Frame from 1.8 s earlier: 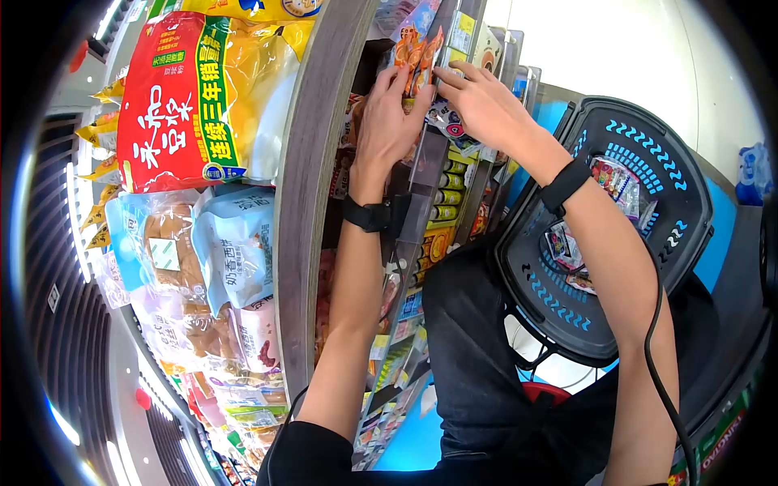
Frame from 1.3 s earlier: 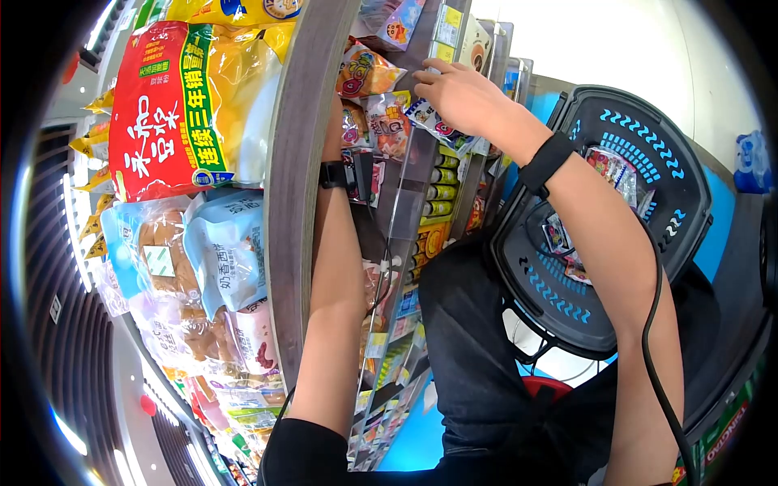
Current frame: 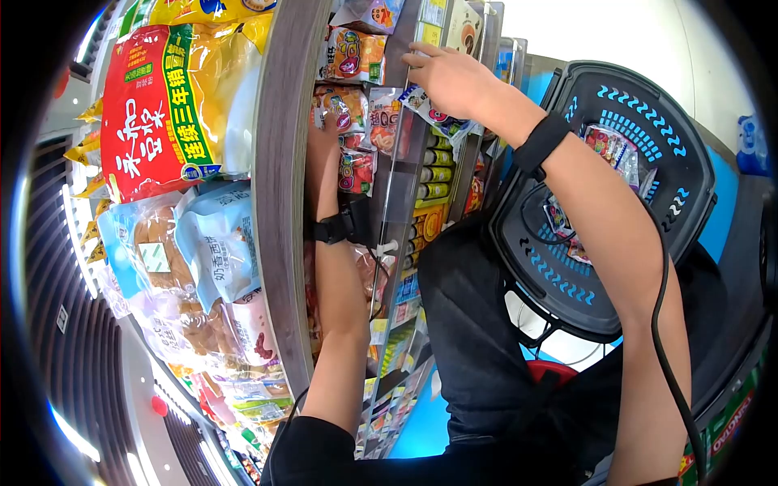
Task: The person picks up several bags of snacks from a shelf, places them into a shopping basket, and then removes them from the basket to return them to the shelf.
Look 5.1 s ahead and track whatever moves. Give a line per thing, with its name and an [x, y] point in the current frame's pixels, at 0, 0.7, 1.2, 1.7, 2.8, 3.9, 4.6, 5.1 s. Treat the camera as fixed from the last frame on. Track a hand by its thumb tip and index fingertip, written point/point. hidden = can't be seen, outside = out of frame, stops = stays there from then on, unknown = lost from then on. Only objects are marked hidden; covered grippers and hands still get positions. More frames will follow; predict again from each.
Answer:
blue and white blueberry gummy bags: [434, 114] [426, 151] [424, 149] [422, 151] [439, 179] [413, 189] [426, 190] [438, 192]
brown and white QQ candy bag: [385, 122] [385, 122] [390, 120] [387, 120] [341, 113] [345, 118] stops
red strawberry gummy bags: [356, 170] [356, 170] [356, 170] [356, 170] [356, 170] [354, 192] [345, 168] [349, 175]
left hand: [338, 110]/[300, 107] [341, 120]/[329, 118] [334, 127]/[324, 117] [307, 112]/[289, 111] [332, 127]/[313, 123] [373, 194]/[363, 189] [342, 165]/[334, 164] [324, 184]/[329, 181]
right hand: [436, 87]/[417, 75] [420, 126]/[402, 114] [415, 133]/[401, 118] [415, 131]/[403, 118] [434, 160]/[434, 149] [413, 171]/[415, 154] [425, 172]/[429, 159] [437, 169]/[444, 160]

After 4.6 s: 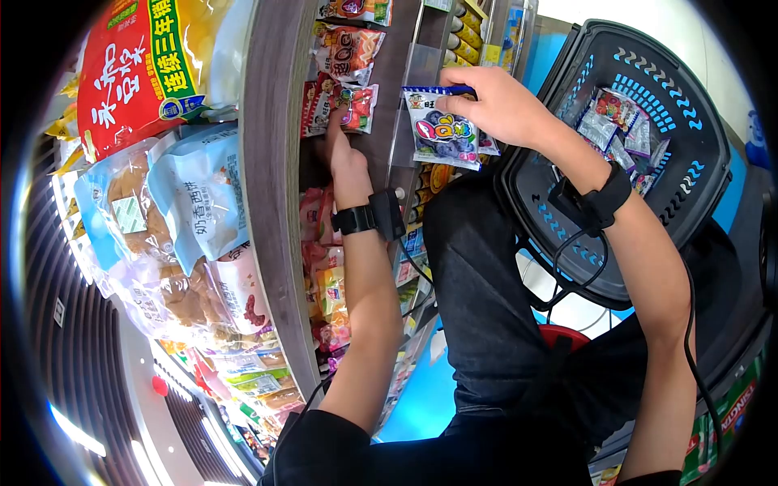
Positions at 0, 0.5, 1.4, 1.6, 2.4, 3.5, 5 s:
blue and white blueberry gummy bags: [442, 126] [455, 129] [465, 128] [464, 161] [487, 241] [477, 221] [514, 190]
peach-orange gummy candy bag: hidden hidden [315, 47] [315, 47] [315, 47] [315, 47] [343, 53]
brown and white QQ candy bag: [350, 53] [350, 53] [350, 53] [350, 53] [350, 53] [350, 53] [366, 67]
red strawberry gummy bags: [348, 107] [351, 114] [348, 166] [341, 182] [438, 158] [473, 131] [495, 99]
blue-topped gummy candy bags: hidden hidden [344, 132] [345, 150] [450, 135] [519, 121] [548, 100]
purple grape gummy bag: hidden hidden [329, 109] [331, 119] [472, 131] hidden hidden
left hand: [342, 108]/[333, 109] [322, 129]/[328, 127] [312, 162]/[310, 154] [315, 180]/[320, 167] [428, 210]/[430, 199] [418, 164]/[436, 169] [364, 76]/[345, 72]
right hand: [443, 105]/[446, 93] [456, 102]/[462, 95] [472, 106]/[484, 105] [470, 137]/[476, 133] [486, 202]/[473, 197] [487, 191]/[477, 190] [523, 161]/[503, 147]

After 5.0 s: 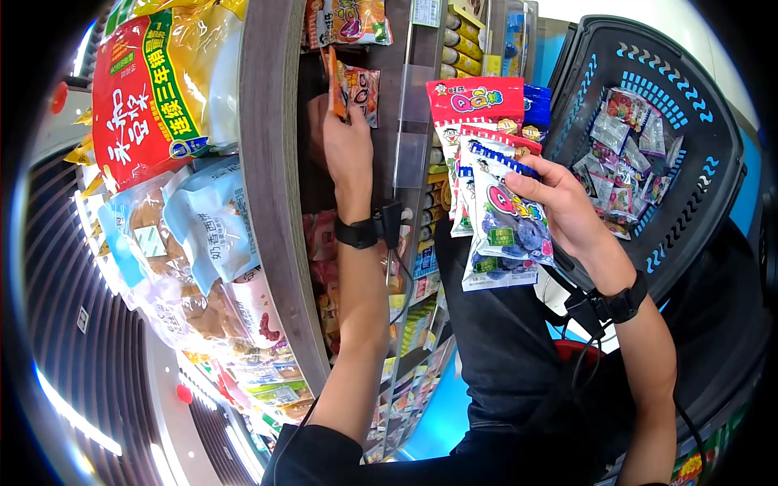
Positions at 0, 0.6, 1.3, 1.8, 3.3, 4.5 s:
blue and white blueberry gummy bags: [508, 209] [502, 211] [507, 211] [508, 237] [507, 201] [582, 173]
peach-orange gummy candy bag: [336, 83] [302, 87] [303, 77] hidden hidden hidden
brown and white QQ candy bag: [360, 95] [340, 80] [340, 68] stops
red strawberry gummy bags: [477, 119] [472, 121] [479, 118] [454, 151] [442, 269] [349, 202]
blue-topped gummy candy bags: [535, 112] [534, 116] [544, 116] [507, 134] [465, 236] [507, 148]
left hand: [360, 103]/[342, 100] [340, 92]/[306, 95] [351, 93]/[349, 94] [454, 179]/[470, 169] [440, 242]/[457, 228] [302, 207]/[310, 192]
right hand: [515, 179]/[497, 165] [509, 180]/[492, 174] [515, 179]/[496, 172] [505, 208]/[494, 204] [498, 172]/[496, 166] [573, 144]/[569, 120]

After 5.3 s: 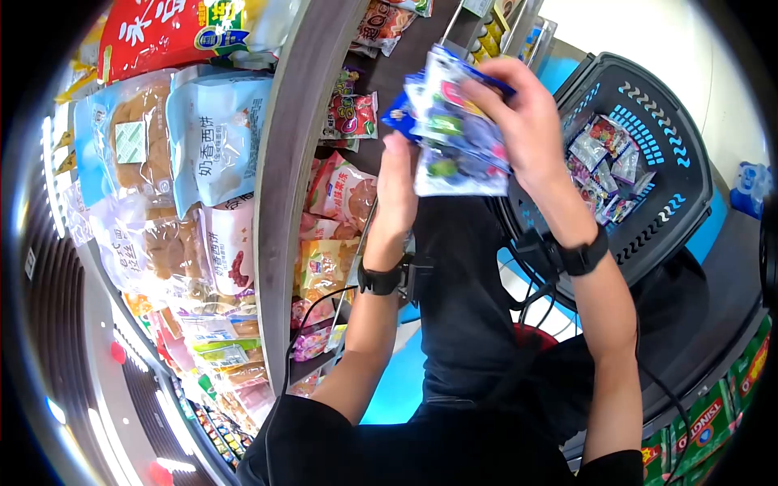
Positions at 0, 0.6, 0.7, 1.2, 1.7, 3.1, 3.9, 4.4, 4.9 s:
blue and white blueberry gummy bags: [462, 131] [366, 89] [365, 86] [369, 73] [379, 92] [375, 76] [376, 81] [365, 81] [350, 65]
blue-topped gummy candy bags: [407, 109] [362, 54] [363, 52] [355, 48] [358, 54] stops
left hand: [381, 131]/[427, 109] [344, 83]/[332, 79] [336, 80]/[328, 78] [339, 77]/[337, 69] [352, 86]/[337, 86] [376, 88]/[379, 90] [382, 97]/[385, 89] [358, 109]/[358, 92] [360, 89]/[351, 78]
right hand: [465, 89]/[472, 78] [367, 64]/[382, 40] [370, 55]/[379, 36] [376, 77]/[378, 29] [380, 68]/[386, 39] [379, 54]/[381, 35] [391, 63]/[385, 50] [371, 69]/[384, 43] [369, 48]/[371, 29]

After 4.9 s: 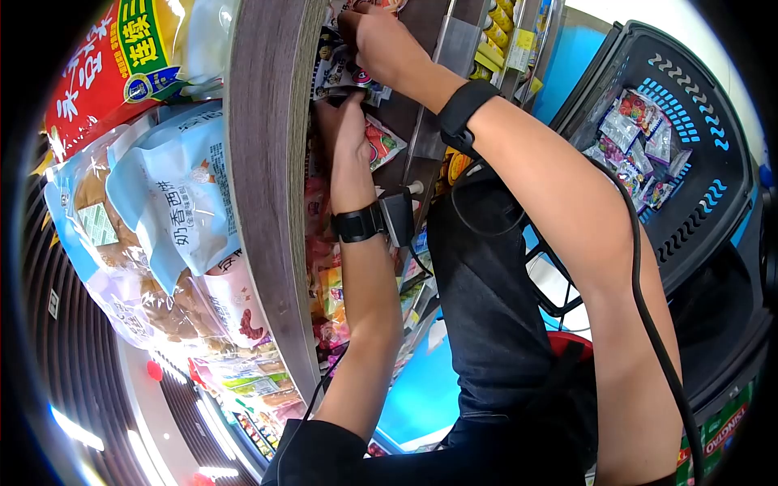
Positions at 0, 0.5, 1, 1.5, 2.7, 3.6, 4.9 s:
blue and white blueberry gummy bags: [340, 63] [339, 57] [344, 51] [368, 57] stops
blueberry gummy bag: hidden hidden hidden hidden [639, 162] [641, 138] [633, 106]
left hand: [357, 90]/[345, 78] [354, 75]/[337, 65] [367, 62]/[363, 60] [592, 129]/[609, 125] [635, 134]/[631, 131] [636, 160]/[635, 116] [627, 123]/[616, 109]
right hand: [357, 41]/[353, 19] [352, 67]/[378, 38] [368, 64]/[377, 31] [664, 114]/[664, 110] [633, 136]/[634, 144] [650, 128]/[658, 148] [649, 131]/[655, 142]

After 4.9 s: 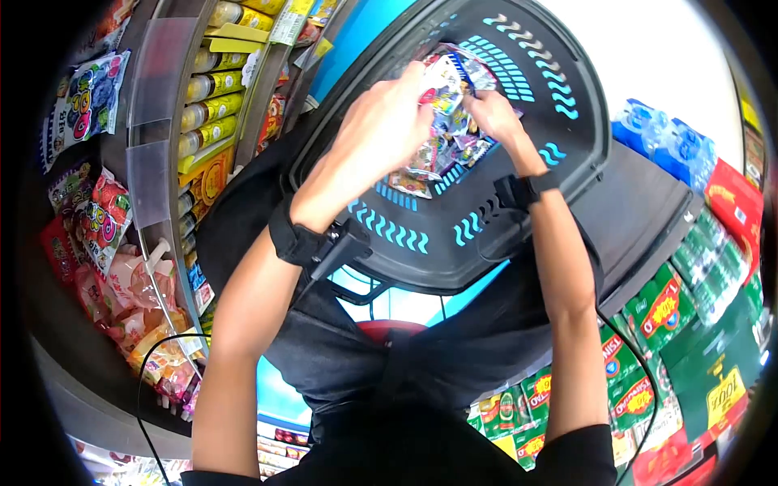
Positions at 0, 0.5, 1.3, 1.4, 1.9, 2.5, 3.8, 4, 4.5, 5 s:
blueberry gummy bag: [442, 83] [465, 83] [493, 93] [493, 94] [501, 96] [499, 144] [518, 131] [515, 119] [516, 131] [547, 121]
blueberry gummy bag: [472, 112] [475, 147] [499, 117] [498, 120] [503, 116] [491, 149] [517, 127] [513, 114] [516, 125] [548, 117]
blueberry gummy bag: hidden hidden [402, 128] [402, 128] [402, 144] [477, 138] [519, 120] [517, 108] [516, 120] [543, 110]
blueberry gummy bag: hidden hidden hidden hidden hidden hidden [467, 143] [484, 95] [507, 98] [553, 104]
left hand: [428, 106]/[415, 86] [462, 101]/[471, 84] [416, 161]/[413, 155] [404, 176]/[404, 168] [392, 165]/[387, 162] [481, 116]/[486, 107] [457, 153]/[452, 148] [470, 110]/[453, 101] [487, 109]/[478, 102] [438, 142]/[429, 127]
right hand: [465, 99]/[472, 108] [491, 111]/[495, 111] [502, 100]/[514, 92] [501, 100]/[518, 86] [516, 112]/[517, 102] [501, 88]/[473, 88] [534, 105]/[543, 90] [539, 98]/[550, 91] [522, 93]/[512, 80] [577, 87]/[582, 85]

